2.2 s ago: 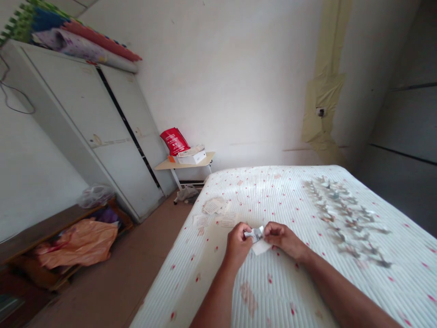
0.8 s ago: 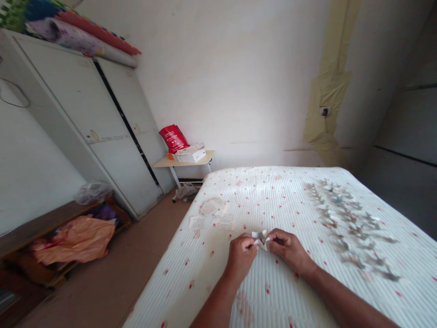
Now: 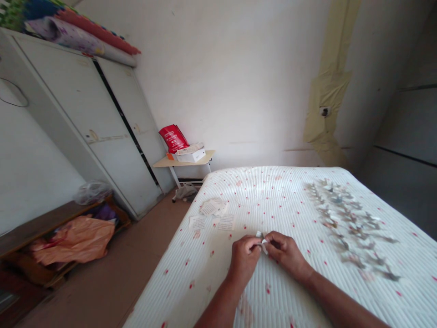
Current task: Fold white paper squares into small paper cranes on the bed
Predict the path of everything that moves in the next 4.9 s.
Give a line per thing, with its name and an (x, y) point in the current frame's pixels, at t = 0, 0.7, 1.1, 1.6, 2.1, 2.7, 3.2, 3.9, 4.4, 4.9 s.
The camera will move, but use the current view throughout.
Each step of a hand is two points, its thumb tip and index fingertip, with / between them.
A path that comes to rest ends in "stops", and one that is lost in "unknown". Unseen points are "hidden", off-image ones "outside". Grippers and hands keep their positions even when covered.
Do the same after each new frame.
left hand: (257, 248)/(265, 244) (259, 244)/(257, 233) (260, 241)/(263, 244) (261, 239)/(262, 244) (261, 240)/(262, 243) (261, 239)/(261, 244) (263, 239)/(262, 246) (262, 241)/(261, 246) (263, 241)/(262, 246) (264, 245)/(263, 249)
right hand: (265, 243)/(266, 248) (263, 242)/(265, 237) (261, 241)/(263, 249) (263, 240)/(263, 247) (263, 240)/(264, 248) (265, 242)/(262, 245) (265, 242)/(265, 247) stops

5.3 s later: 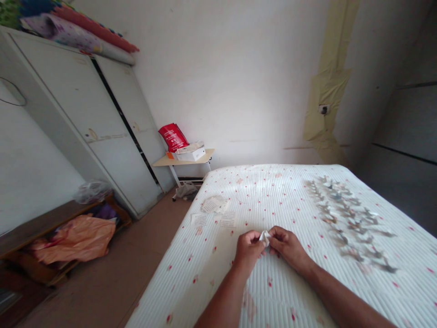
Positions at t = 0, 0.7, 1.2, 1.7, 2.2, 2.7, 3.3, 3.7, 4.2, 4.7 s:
left hand: (265, 243)/(267, 243) (262, 244)/(266, 241) (261, 240)/(266, 237) (260, 240)/(265, 236) (260, 236)/(264, 237) (261, 232)/(263, 234) (261, 233)/(264, 234) (262, 236)/(266, 237) (261, 236)/(266, 238) (263, 244)/(268, 243)
right hand: (266, 237)/(269, 243) (266, 236)/(269, 242) (266, 237)/(266, 242) (267, 237)/(270, 247) (265, 245)/(266, 249) (267, 242)/(271, 250) (266, 238)/(270, 245) (265, 241)/(272, 253) (266, 238)/(271, 246) (267, 237)/(272, 249)

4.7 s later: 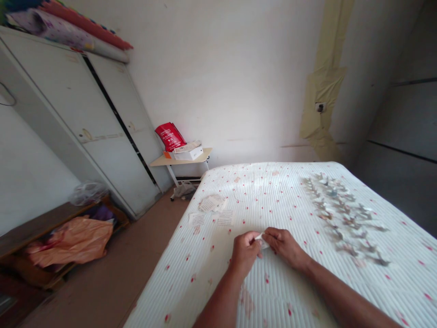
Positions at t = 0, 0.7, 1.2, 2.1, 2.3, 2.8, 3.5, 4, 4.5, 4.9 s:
left hand: (260, 242)/(265, 241) (263, 248)/(261, 234) (259, 242)/(257, 225) (256, 234)/(251, 222) (257, 236)/(254, 224) (257, 241)/(256, 239) (255, 245)/(256, 243) (255, 241)/(258, 240) (258, 244)/(255, 237) (259, 241)/(255, 235)
right hand: (264, 235)/(270, 247) (263, 237)/(264, 237) (263, 237)/(267, 246) (263, 240)/(260, 230) (262, 240)/(261, 240) (262, 238)/(264, 243) (266, 244)/(264, 246) (263, 233)/(264, 233) (264, 238)/(265, 234) (263, 238)/(264, 234)

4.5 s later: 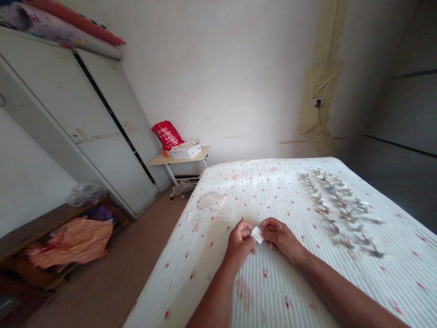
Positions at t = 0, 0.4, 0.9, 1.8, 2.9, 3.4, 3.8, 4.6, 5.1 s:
folded white paper square: (257, 234) (257, 236) (262, 239) (264, 241) (265, 240) (266, 227) (262, 224) stops
left hand: (255, 240)/(253, 233) (257, 237)/(253, 231) (256, 245)/(263, 241) (259, 245)/(263, 245) (261, 246)/(262, 238) (261, 234)/(263, 228) (262, 231)/(262, 225) (259, 228)/(261, 222) (258, 224)/(259, 223)
right hand: (262, 233)/(263, 230) (260, 233)/(262, 230) (273, 239)/(265, 236) (274, 244)/(271, 246) (276, 243)/(272, 241) (276, 221)/(272, 220) (268, 220)/(267, 219) stops

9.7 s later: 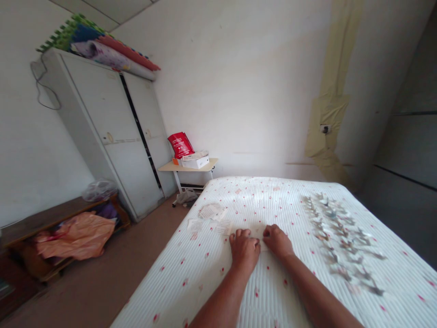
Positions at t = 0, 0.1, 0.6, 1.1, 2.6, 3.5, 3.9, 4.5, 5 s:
right hand: (269, 238)/(266, 237) (270, 237)/(267, 237) (263, 238)/(265, 237) (269, 238)/(266, 237) (271, 238)/(266, 238) (268, 246)/(265, 239) (272, 248)/(266, 240) (272, 249)/(265, 240) (268, 244)/(265, 239)

